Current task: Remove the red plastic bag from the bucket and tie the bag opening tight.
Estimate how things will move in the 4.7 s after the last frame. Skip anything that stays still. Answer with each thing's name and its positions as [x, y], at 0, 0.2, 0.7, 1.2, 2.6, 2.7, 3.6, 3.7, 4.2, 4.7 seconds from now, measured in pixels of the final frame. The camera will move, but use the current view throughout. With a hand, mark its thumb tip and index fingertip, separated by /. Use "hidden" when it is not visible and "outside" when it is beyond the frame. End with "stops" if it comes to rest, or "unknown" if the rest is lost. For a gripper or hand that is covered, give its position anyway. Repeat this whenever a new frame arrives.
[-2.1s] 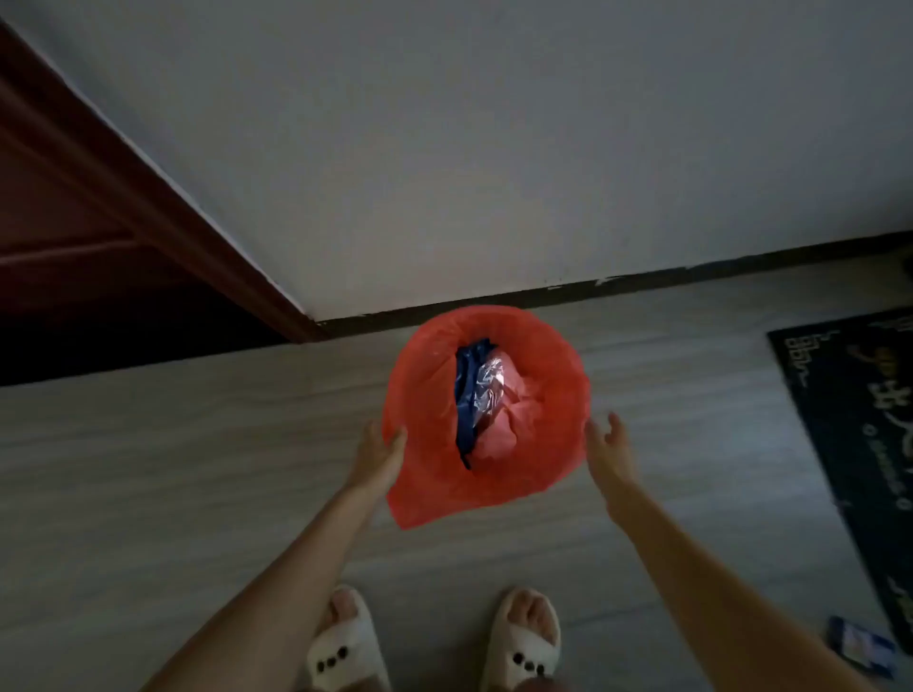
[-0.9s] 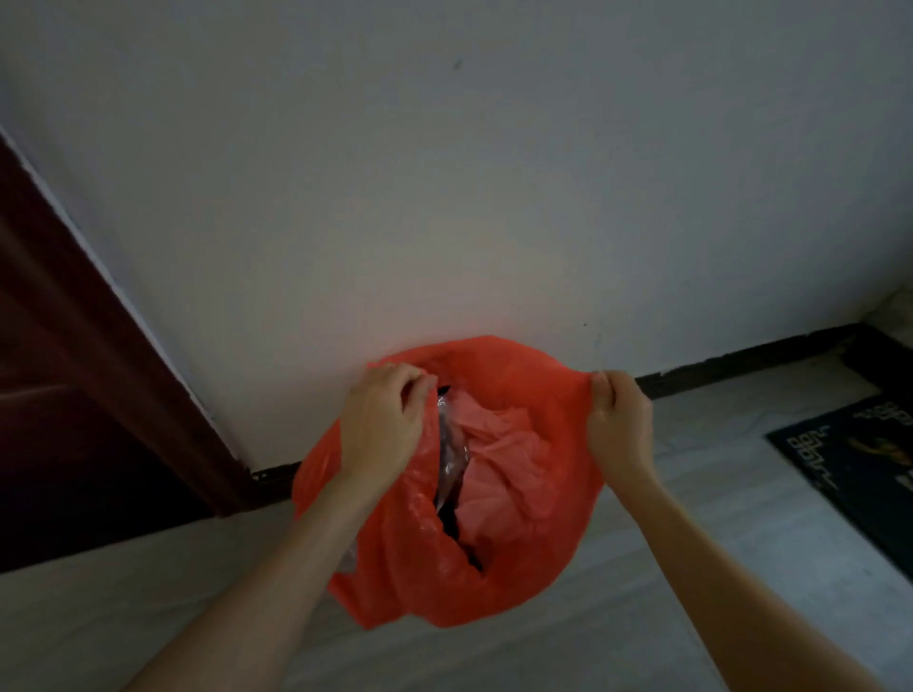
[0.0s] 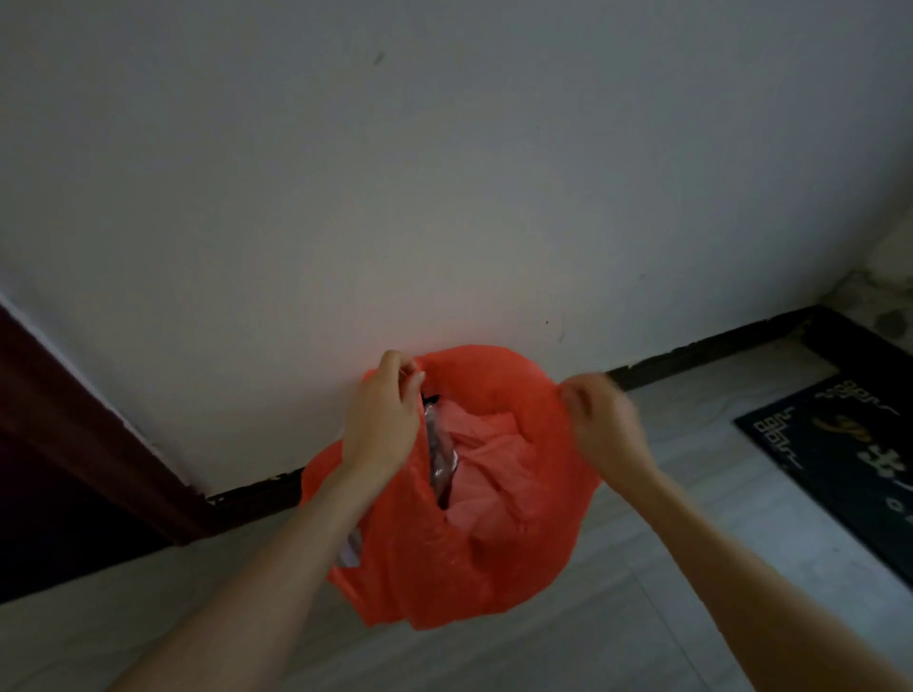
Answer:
red plastic trash bag: [464, 488] [482, 464] [504, 446] [480, 318] [208, 687] [209, 681] [200, 579] [198, 587] [197, 571] [180, 608]
left hand: [416, 364]/[410, 365] [431, 343]/[427, 346] [436, 316]/[435, 319] [421, 84]/[420, 88] [92, 583]/[101, 557] [111, 575]/[94, 568] [87, 552]/[61, 510] [104, 616]/[97, 607] [86, 598]/[88, 596] [42, 532]/[42, 516]
right hand: [565, 395]/[558, 401] [574, 359]/[562, 372] [564, 314]/[549, 328] [576, 51]/[549, 76] [313, 533]/[302, 538] [327, 515]/[318, 515] [275, 540]/[295, 537] [275, 525]/[289, 523] [283, 456]/[283, 478] [242, 439]/[280, 440]

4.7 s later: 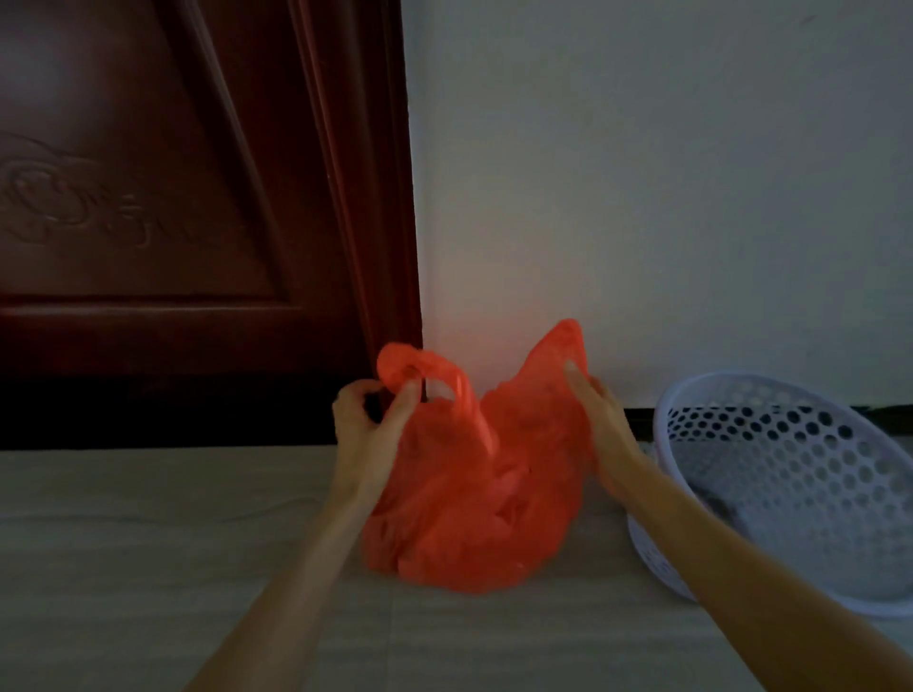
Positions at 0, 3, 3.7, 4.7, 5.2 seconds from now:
red plastic trash bag: [478, 478] [526, 508] [512, 526] [504, 549] [508, 565]
left hand: [421, 383]/[391, 376] [520, 559]/[488, 431] [456, 447]/[475, 459] [485, 483]/[485, 484] [495, 506]/[502, 481]
right hand: [552, 357]/[547, 372] [574, 439]/[551, 434] [520, 456]/[523, 442] [521, 469]/[511, 451] [516, 475]/[510, 478]

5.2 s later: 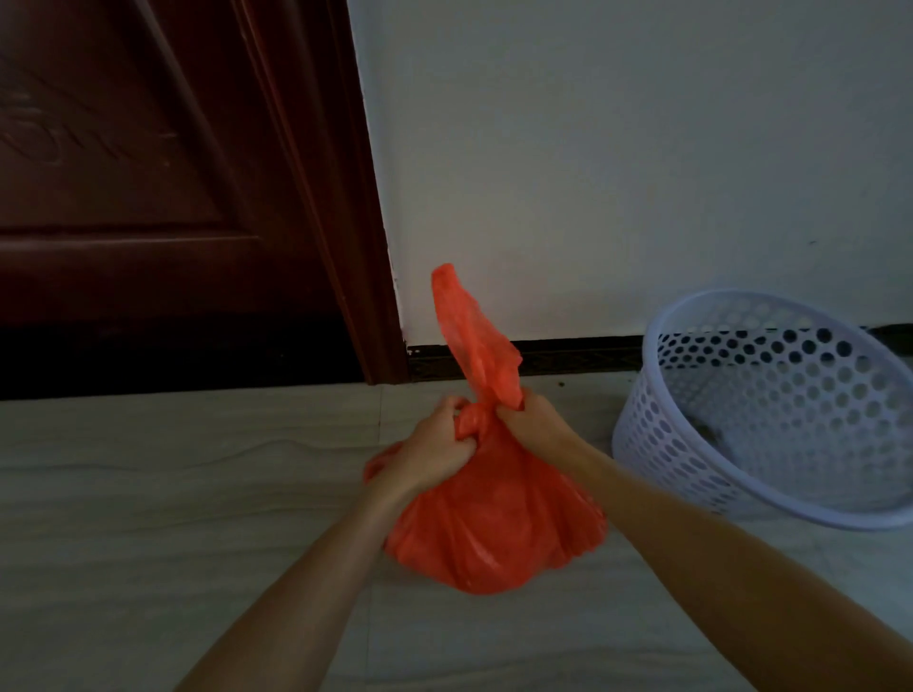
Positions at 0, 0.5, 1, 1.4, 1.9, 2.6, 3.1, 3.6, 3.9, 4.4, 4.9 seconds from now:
red plastic trash bag: [488, 497] [497, 507] [500, 498] [507, 505] [509, 501] [490, 468] [483, 480] [475, 470] [472, 473] [468, 470] [470, 464]
left hand: [473, 438]/[482, 413] [457, 445]/[468, 412] [464, 434]/[466, 395] [462, 426]/[452, 405] [494, 436]/[478, 398] [448, 399]/[454, 408] [452, 420]/[431, 422] [386, 364]/[400, 404] [344, 405]/[350, 441] [300, 455]/[304, 477] [359, 419]/[355, 421]
right hand: [496, 406]/[491, 410] [498, 440]/[484, 432] [494, 434]/[488, 416] [506, 449]/[481, 449] [500, 431]/[487, 408] [521, 395]/[511, 402] [505, 426]/[503, 402] [507, 419]/[508, 406] [520, 412]/[522, 417] [549, 410]/[550, 413] [547, 396]/[577, 334]

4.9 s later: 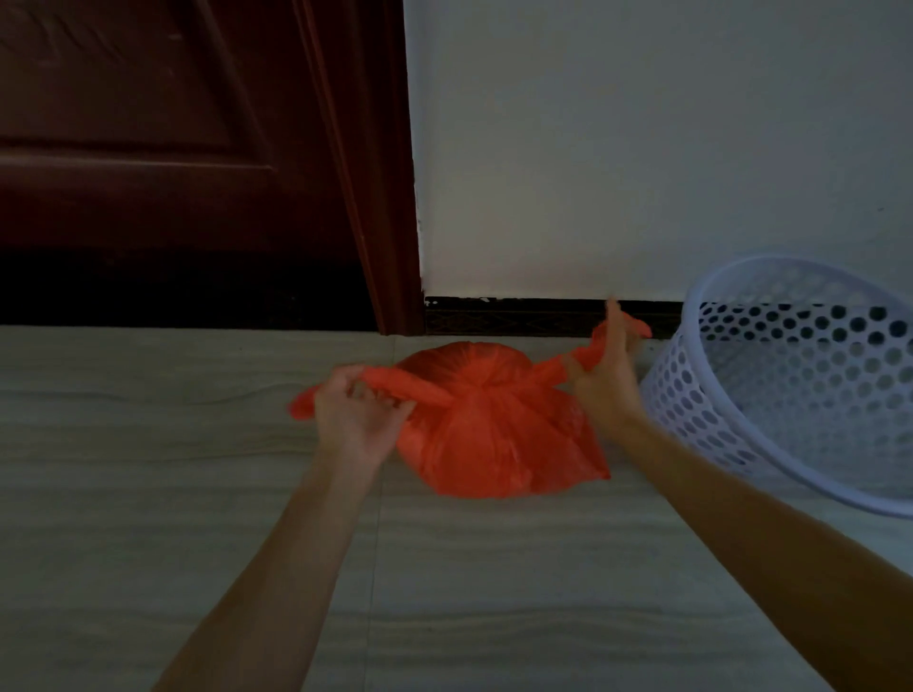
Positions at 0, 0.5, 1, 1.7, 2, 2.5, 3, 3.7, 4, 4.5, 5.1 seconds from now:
red plastic trash bag: [488, 421] [501, 423] [484, 450] [485, 485] [481, 491] [468, 493] [463, 480] [451, 470] [455, 469] [454, 454] [455, 450]
left hand: [376, 366]/[373, 368] [452, 393]/[442, 390] [465, 374]/[469, 386] [473, 400]/[472, 412] [491, 413]/[486, 412] [488, 414]/[461, 429] [460, 388]/[470, 423] [457, 438]/[465, 410] [464, 420]/[461, 391] [434, 443]/[448, 412] [453, 428]/[455, 401]
right hand: [572, 357]/[611, 293] [550, 369]/[560, 384] [513, 380]/[522, 393] [576, 359]/[571, 358] [587, 324]/[580, 330] [549, 347]/[533, 321] [499, 409]/[501, 413] [501, 423]/[481, 379] [493, 441]/[498, 446] [499, 436]/[491, 455] [513, 421]/[493, 396]

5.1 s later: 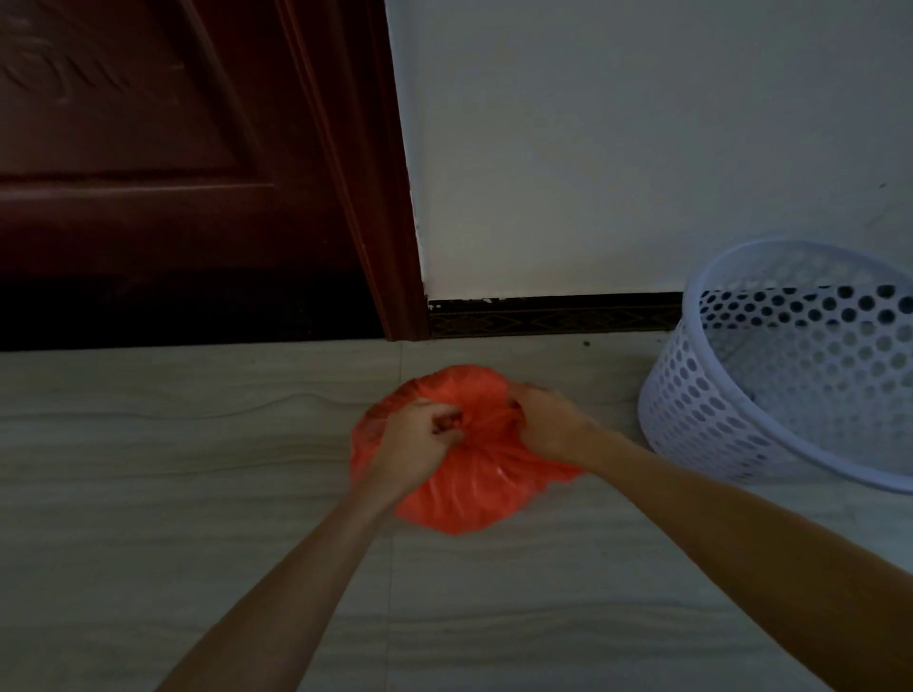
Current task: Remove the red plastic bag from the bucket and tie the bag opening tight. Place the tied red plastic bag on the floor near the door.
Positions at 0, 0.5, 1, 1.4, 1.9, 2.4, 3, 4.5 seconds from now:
red plastic trash bag: [464, 449] [472, 449] [464, 453] [450, 456] [364, 527] hidden hidden hidden
left hand: [461, 427]/[461, 402] [471, 421]/[453, 430] [447, 428]/[429, 449] [416, 431]/[412, 429] [236, 580]/[230, 551] unknown
right hand: [520, 418]/[499, 395] [530, 405]/[508, 378] [584, 454]/[562, 400] [510, 427]/[476, 365] [376, 497]/[364, 442] unknown

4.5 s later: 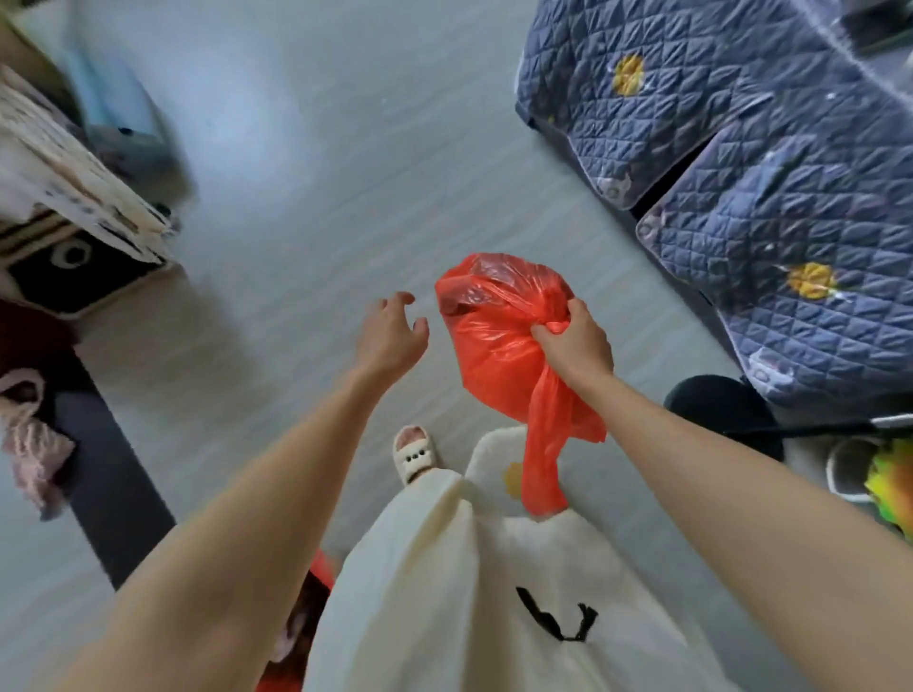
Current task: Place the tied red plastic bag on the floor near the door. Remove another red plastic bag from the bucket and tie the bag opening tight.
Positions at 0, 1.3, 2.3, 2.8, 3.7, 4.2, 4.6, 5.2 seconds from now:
red plastic trash bag: [508, 342] outside outside outside outside outside outside hidden
left hand: [419, 317]/[408, 294] outside outside outside outside outside outside outside
right hand: [537, 319]/[557, 303] outside outside outside outside outside outside outside

